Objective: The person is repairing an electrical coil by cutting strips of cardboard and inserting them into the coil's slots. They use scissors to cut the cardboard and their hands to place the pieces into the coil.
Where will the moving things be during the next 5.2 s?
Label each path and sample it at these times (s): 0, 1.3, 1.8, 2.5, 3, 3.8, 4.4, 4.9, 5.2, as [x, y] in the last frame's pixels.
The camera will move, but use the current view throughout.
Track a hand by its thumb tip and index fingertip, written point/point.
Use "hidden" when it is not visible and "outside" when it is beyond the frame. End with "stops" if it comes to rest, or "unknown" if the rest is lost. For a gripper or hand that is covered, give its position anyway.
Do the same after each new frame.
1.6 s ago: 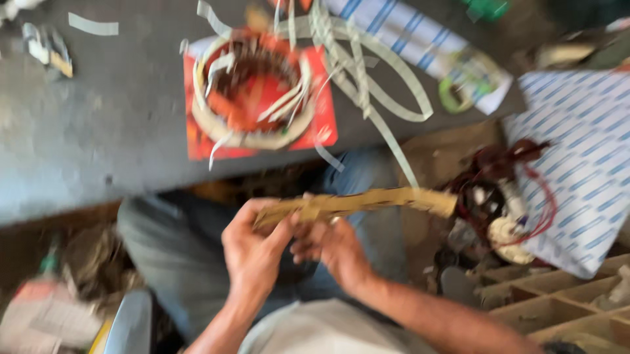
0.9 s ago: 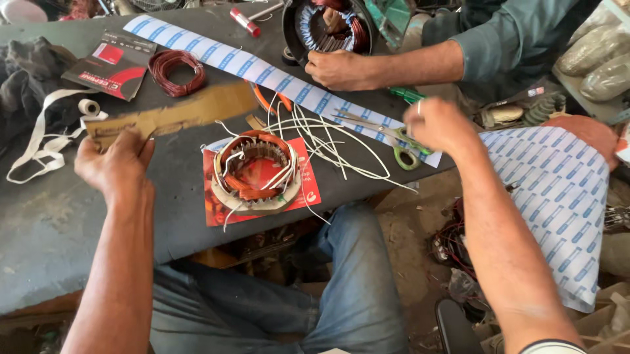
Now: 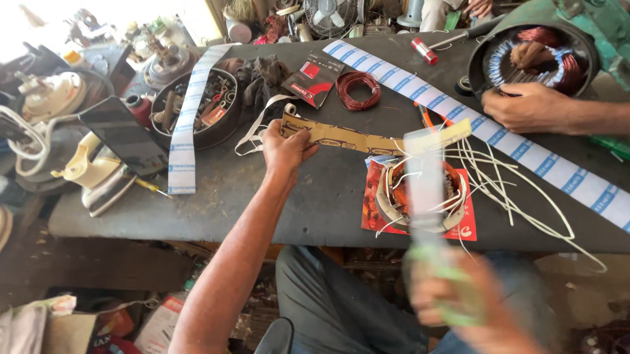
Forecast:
green-handled scissors: [433, 241] [330, 180] [560, 248] outside outside outside [626, 210] outside outside
small tan cardboard piece: hidden hidden [477, 280] outside outside outside [557, 301] outside outside
left hand: [307, 130]/[299, 126] [296, 140]/[285, 126] [469, 290]/[462, 224] outside outside outside [538, 320]/[552, 294] [479, 348]/[485, 311] outside
right hand: [440, 263]/[419, 268] [312, 198]/[320, 200] [492, 279]/[502, 260] outside outside outside outside outside/[519, 347] outside

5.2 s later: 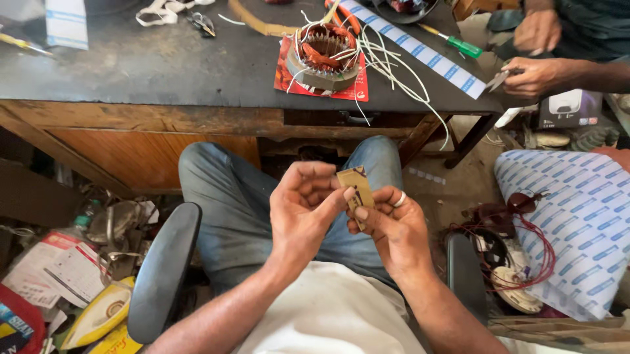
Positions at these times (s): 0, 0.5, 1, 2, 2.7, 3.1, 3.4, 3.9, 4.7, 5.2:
small tan cardboard piece: [356, 197] [360, 228] [355, 180] [392, 150] [403, 150] [404, 163] [392, 168] [380, 178] [383, 181] [385, 180]
left hand: [348, 190]/[331, 167] [344, 213]/[339, 204] [339, 166]/[336, 158] [384, 133]/[382, 128] [395, 157]/[391, 152] [392, 172]/[391, 168] [381, 178]/[380, 172] [372, 181]/[372, 176] [373, 192]/[377, 182] [377, 189]/[381, 181]
right hand: [365, 210]/[370, 199] [369, 237]/[370, 229] [366, 195]/[363, 188] [398, 168]/[395, 164] [408, 160]/[409, 157] [410, 158]/[408, 157] [401, 162]/[398, 161] [387, 162]/[382, 164] [387, 169]/[387, 176] [391, 169]/[387, 171]

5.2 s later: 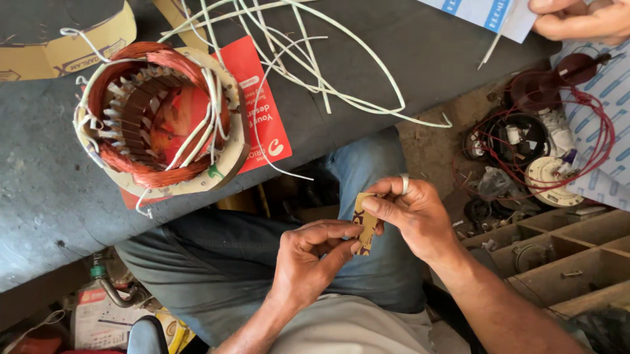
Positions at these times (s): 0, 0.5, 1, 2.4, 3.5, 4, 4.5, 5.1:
green-handled scissors: [492, 47] hidden hidden hidden [394, 6] outside outside [407, 209]
small tan cardboard piece: [365, 223] [366, 224] [372, 211] [383, 120] [4, 121] [53, 138] [246, 138] [356, 122]
left hand: [357, 245]/[359, 228] [357, 247]/[359, 229] [366, 234]/[368, 215] [353, 148]/[365, 139] [41, 140]/[16, 127] [100, 176]/[78, 155] [258, 177]/[251, 141] [363, 167]/[357, 133]
right hand: [370, 201]/[366, 201] [370, 202]/[368, 198] [391, 186]/[379, 182] [394, 154]/[388, 152] outside outside outside [359, 253]/[376, 241]

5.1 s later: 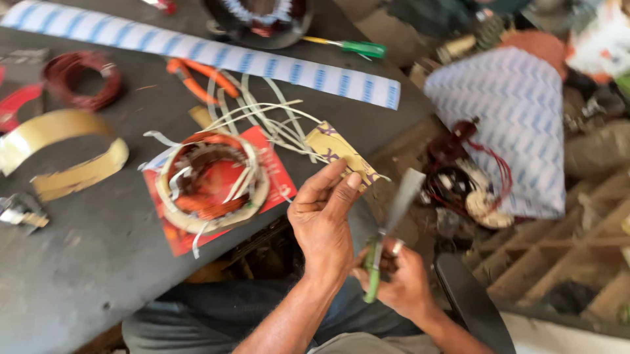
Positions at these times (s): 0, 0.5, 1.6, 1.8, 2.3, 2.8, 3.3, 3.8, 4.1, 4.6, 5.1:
green-handled scissors: [386, 236] [380, 237] [406, 249] [408, 244] [408, 245] [412, 244] [427, 243] [425, 252] [423, 260] [433, 252] [435, 254]
small tan cardboard piece: [341, 156] [355, 165] [402, 186] [400, 188] [403, 197] [409, 209] [414, 224] [404, 241] [411, 250] [401, 255] [394, 265]
left hand: [351, 181]/[342, 164] [369, 190]/[360, 176] [401, 220]/[398, 201] [404, 223]/[402, 202] [406, 233]/[407, 204] [405, 244]/[411, 211] [402, 256]/[417, 214] [388, 270]/[407, 227] [398, 277]/[413, 231] [385, 278]/[408, 239] [374, 283]/[403, 253]
right hand: [360, 274]/[370, 260] [365, 271]/[373, 267] [392, 269]/[395, 265] [395, 268]/[396, 262] [397, 267]/[398, 258] [403, 269]/[403, 255] [421, 267]/[432, 264] [425, 272]/[439, 267] [417, 282]/[421, 265] [432, 279]/[442, 261] [449, 271]/[458, 256]

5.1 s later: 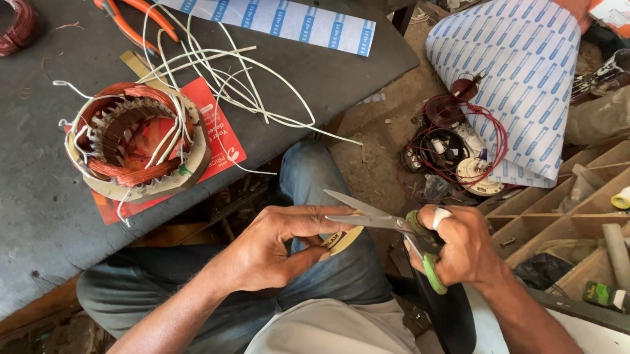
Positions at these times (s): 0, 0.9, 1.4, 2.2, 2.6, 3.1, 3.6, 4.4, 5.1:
green-handled scissors: [399, 224] [393, 209] [387, 205] [287, 42] stops
small tan cardboard piece: [343, 238] [333, 222] [324, 223] [224, 163] [327, 192] [336, 224] [353, 201] [379, 167] [240, 215]
small tan cardboard piece: hidden hidden hidden hidden outside outside outside [122, 63] [105, 62]
left hand: [320, 256]/[352, 225] [314, 245]/[340, 210] [304, 244]/[330, 208] [207, 199]/[172, 171] outside outside outside [116, 71]/[107, 53] [203, 223]/[197, 213]
right hand: [410, 243]/[421, 228] [407, 232]/[418, 215] [408, 228]/[414, 207] [263, 150]/[246, 136] [321, 186]/[317, 179] [334, 221]/[337, 213] [398, 155]/[402, 148] [382, 169]/[388, 162] [241, 219]/[221, 196]

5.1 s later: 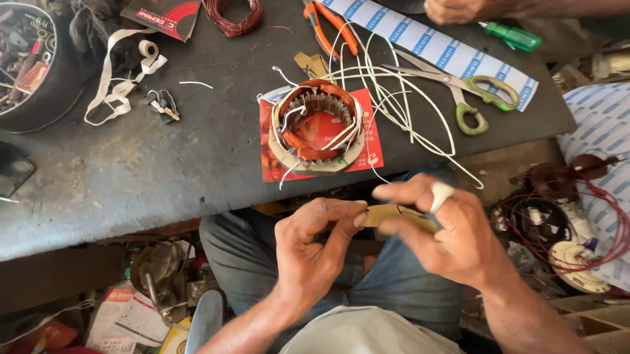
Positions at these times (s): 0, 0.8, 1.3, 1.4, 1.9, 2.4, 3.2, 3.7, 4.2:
small tan cardboard piece: [396, 217] outside outside outside [343, 322] [324, 224] [400, 167] [368, 160] [363, 154]
left hand: [365, 213]/[365, 204] outside outside outside [320, 313]/[328, 320] [312, 231]/[318, 211] [336, 201]/[319, 182] [332, 185]/[315, 159] [335, 183]/[324, 162]
right hand: [389, 221]/[383, 196] outside outside outside [358, 309]/[356, 305] [339, 220]/[342, 210] [414, 168]/[409, 159] [388, 158]/[385, 146] [383, 154]/[375, 140]

